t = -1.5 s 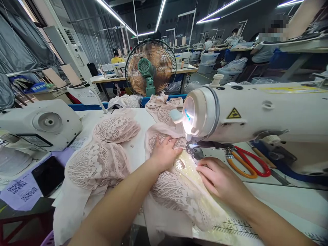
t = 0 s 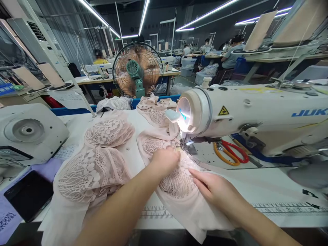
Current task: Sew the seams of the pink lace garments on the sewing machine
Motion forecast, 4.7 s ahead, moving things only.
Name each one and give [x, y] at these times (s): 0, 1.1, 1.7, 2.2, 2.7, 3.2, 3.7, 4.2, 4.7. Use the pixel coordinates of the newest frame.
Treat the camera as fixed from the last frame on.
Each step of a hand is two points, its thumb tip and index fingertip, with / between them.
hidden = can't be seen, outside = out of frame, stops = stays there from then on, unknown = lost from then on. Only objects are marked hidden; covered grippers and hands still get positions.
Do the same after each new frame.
pink lace bra: [169, 169] [170, 163] [173, 153] [171, 144] [167, 138] [167, 134] [167, 134] [164, 130] [163, 129]
left hand: [171, 163]/[175, 157] [172, 155]/[174, 151] [189, 196]/[175, 165] [171, 169]/[167, 145] [166, 155]/[165, 136] [161, 144]/[162, 132] [201, 200]/[194, 183] [190, 182]/[189, 177] [189, 182]/[185, 171]
right hand: [196, 177]/[187, 171] [193, 165]/[187, 166] [203, 180]/[200, 181] [197, 168]/[192, 169] [194, 161]/[189, 164] [197, 167]/[190, 164] unknown

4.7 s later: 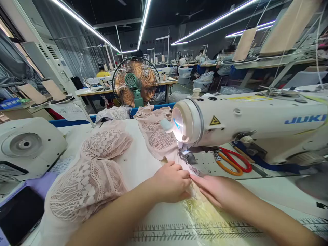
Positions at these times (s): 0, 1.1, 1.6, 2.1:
pink lace bra: [161, 139] [159, 137] [155, 136] [152, 132]
left hand: [190, 197]/[186, 183] [172, 166]/[178, 161] [167, 162]/[162, 145] [161, 134]/[151, 139]
right hand: [201, 187]/[191, 179] [194, 178]/[188, 169] [195, 184]/[186, 180] [196, 189]/[187, 179]

